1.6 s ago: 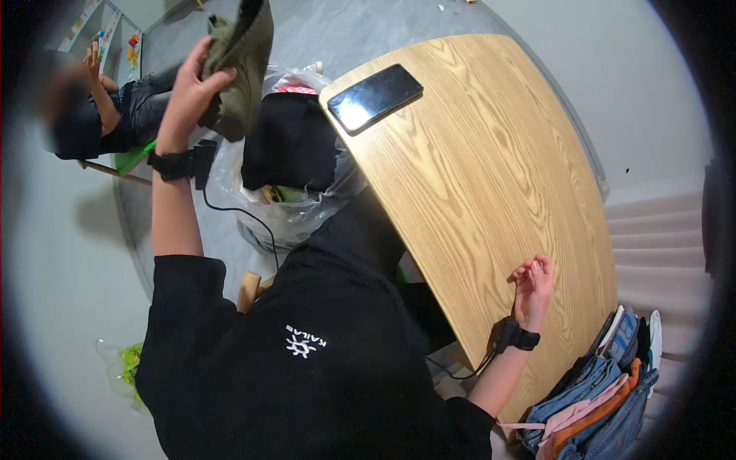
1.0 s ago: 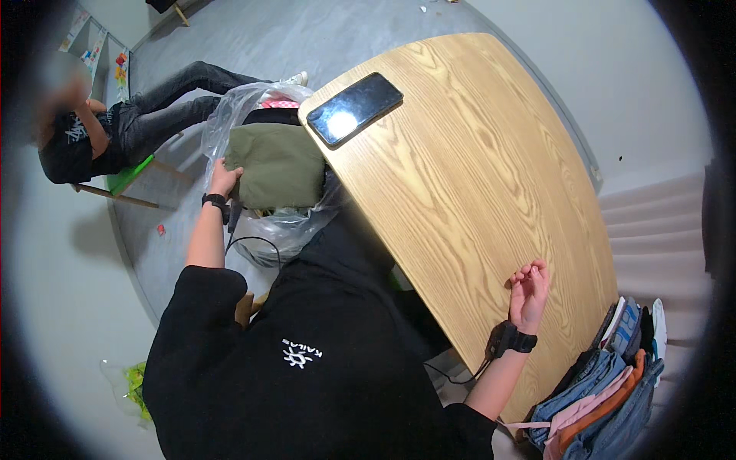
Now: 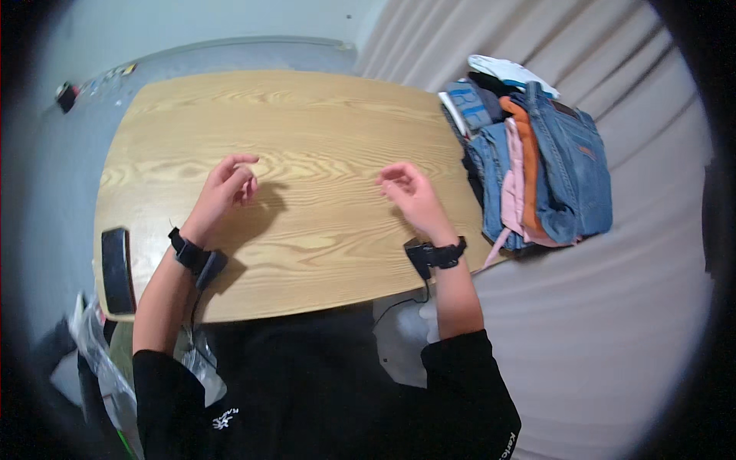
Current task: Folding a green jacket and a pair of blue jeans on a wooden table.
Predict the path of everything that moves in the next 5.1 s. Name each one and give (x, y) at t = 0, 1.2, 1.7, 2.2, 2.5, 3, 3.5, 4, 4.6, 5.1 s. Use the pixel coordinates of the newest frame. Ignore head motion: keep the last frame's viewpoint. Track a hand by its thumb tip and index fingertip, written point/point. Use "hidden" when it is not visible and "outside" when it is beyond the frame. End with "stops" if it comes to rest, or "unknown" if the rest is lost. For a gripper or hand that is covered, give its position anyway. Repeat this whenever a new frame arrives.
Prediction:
blue jeans: (572, 167) (574, 149) (576, 157) (617, 131) (597, 42) (259, 183) (266, 181) (289, 168) (299, 174) (304, 173)
left hand: (248, 169)/(255, 162) (255, 194)/(261, 195) (256, 195)/(261, 196) (253, 195)/(259, 195) (262, 193)/(266, 193) (208, 145)/(243, 143) (213, 167)/(225, 162) (137, 161)/(135, 151) (279, 217)/(280, 181) (279, 202)/(281, 191)
right hand: (386, 183)/(384, 175) (583, 163)/(598, 158) (560, 166)/(574, 147) (644, 168)/(659, 168) (658, 82)/(669, 81) (347, 211)/(323, 178) (280, 237)/(267, 214) (460, 158)/(455, 149) (413, 174)/(411, 166) (400, 182)/(397, 178)

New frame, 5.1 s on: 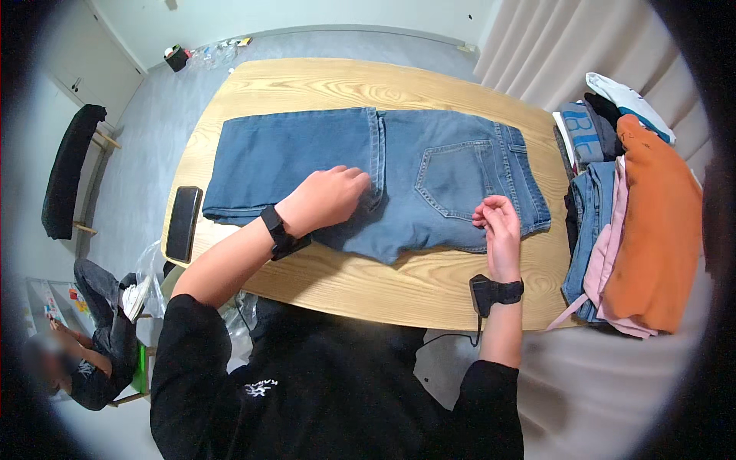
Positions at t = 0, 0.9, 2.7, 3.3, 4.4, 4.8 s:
blue jeans: (379, 175) (373, 181) (332, 179) (324, 166) (370, 170) (363, 195)
left hand: (352, 198)/(357, 188) (360, 200)/(361, 191) (127, 193)/(136, 193) (137, 165)/(140, 162) (141, 220)/(143, 215) (142, 229)/(144, 218)
right hand: (486, 206)/(484, 202) (490, 207)/(487, 203) (518, 181)/(544, 166) (553, 184)/(570, 174) (574, 276)/(577, 259) (542, 310)/(566, 280)

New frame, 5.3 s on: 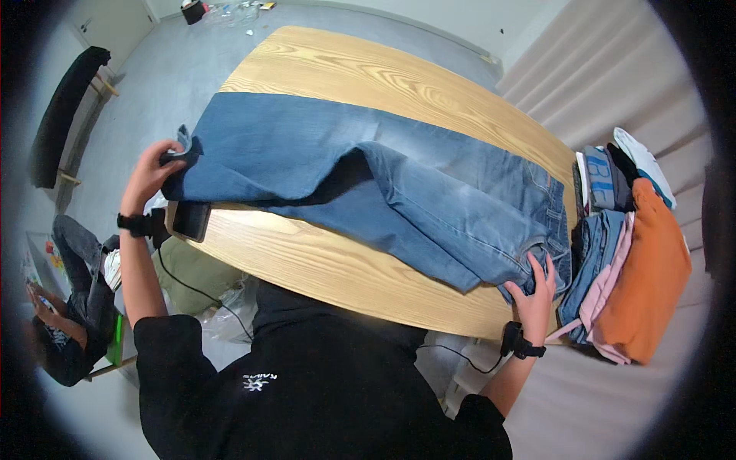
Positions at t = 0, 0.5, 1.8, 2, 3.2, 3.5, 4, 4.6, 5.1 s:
blue jeans: (385, 184) (381, 165) (383, 162) (381, 163) (376, 153) (385, 158) (378, 154) (387, 160) (377, 154)
left hand: (179, 167)/(178, 152) (207, 140)/(205, 130) (180, 125)/(177, 113) (183, 115)/(180, 104) (198, 116)/(195, 108) (198, 118)/(195, 108) (202, 117)/(199, 108) stops
right hand: (509, 288)/(533, 256) (515, 273)/(534, 245) unknown

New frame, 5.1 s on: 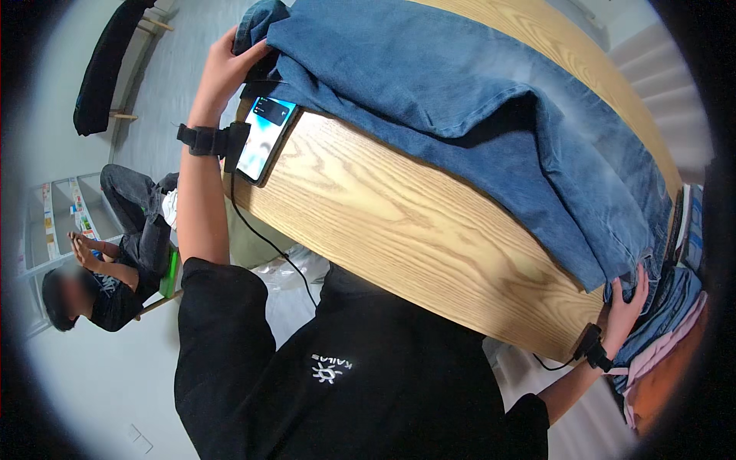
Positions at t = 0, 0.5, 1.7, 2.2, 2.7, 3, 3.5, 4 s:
blue jeans: (515, 121) (509, 120) (508, 121) (508, 121) (509, 118) (510, 124) (543, 104) (580, 136)
left hand: (268, 41)/(265, 34) (269, 42)/(266, 35) (262, 43)/(260, 34) (261, 45)/(259, 36) (263, 43)/(260, 36) (270, 41)/(268, 32) outside (202, 24)/(209, 10)
right hand: (621, 281)/(640, 264) (624, 284)/(642, 267) (625, 287)/(642, 269) (625, 285)/(642, 268) (625, 285)/(642, 268) (622, 284)/(642, 267) (623, 256)/(647, 242) (645, 266)/(659, 256)

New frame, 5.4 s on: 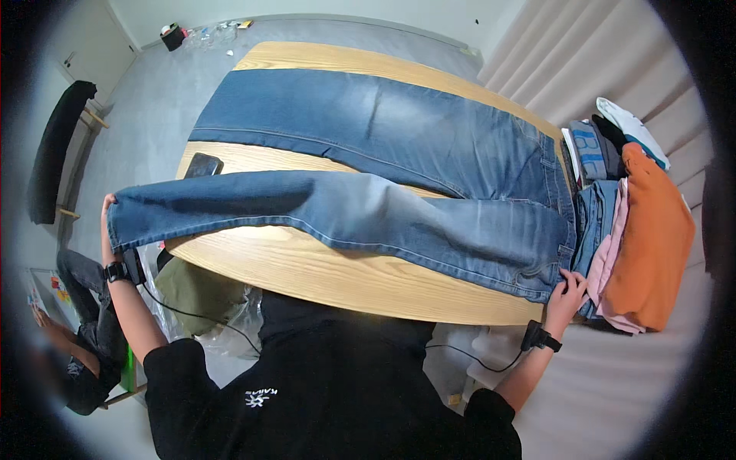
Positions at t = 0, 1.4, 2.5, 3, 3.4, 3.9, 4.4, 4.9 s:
blue jeans: (391, 184) (384, 200) (360, 194) (375, 191) (379, 185) (376, 183) (378, 183) (385, 193)
left hand: (116, 198)/(119, 197) (126, 209)/(127, 209) (108, 201)/(113, 194) (151, 202)/(151, 196) (169, 212)/(183, 220) (168, 223)/(175, 218) (155, 223)/(152, 212) (158, 191)/(159, 171)
right hand: (565, 285)/(567, 272) (557, 275)/(560, 262) (447, 216)/(450, 204) (421, 259)/(421, 223) (415, 258)/(412, 218) (415, 253)/(410, 210) (415, 245)/(408, 206) (411, 256)/(409, 218)

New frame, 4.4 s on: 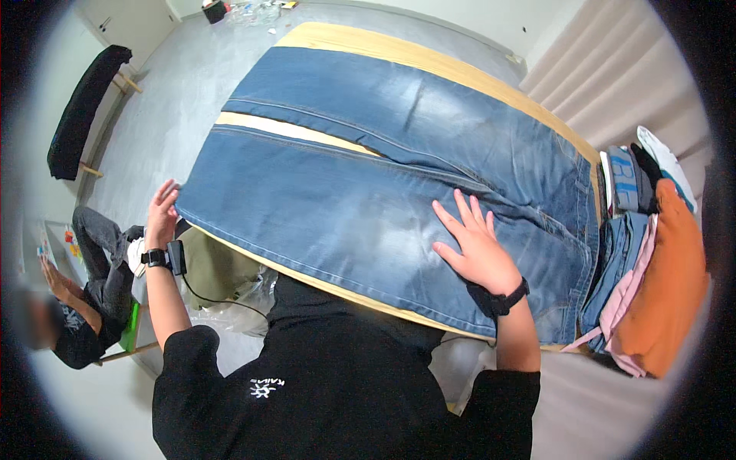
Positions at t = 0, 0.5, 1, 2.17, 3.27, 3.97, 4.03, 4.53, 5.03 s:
blue jeans: (408, 178) (414, 189) (416, 188) (421, 190) (425, 185) (425, 185) (425, 185) (418, 181) (417, 181)
left hand: (173, 192)/(173, 180) (180, 161)/(183, 141) (333, 211)/(355, 170) (329, 226)/(355, 174) (302, 220)/(324, 183) (188, 238)/(183, 192) (189, 227)/(185, 192) (197, 209)/(196, 193) (169, 188)/(173, 184)
right hand: (439, 248)/(438, 207) (434, 259)/(438, 219) (474, 269)/(490, 225) (479, 236)/(494, 215) (467, 294)/(471, 259) (494, 347)/(539, 313) (499, 346)/(540, 316) (548, 351)/(565, 325) (561, 344)/(567, 331)

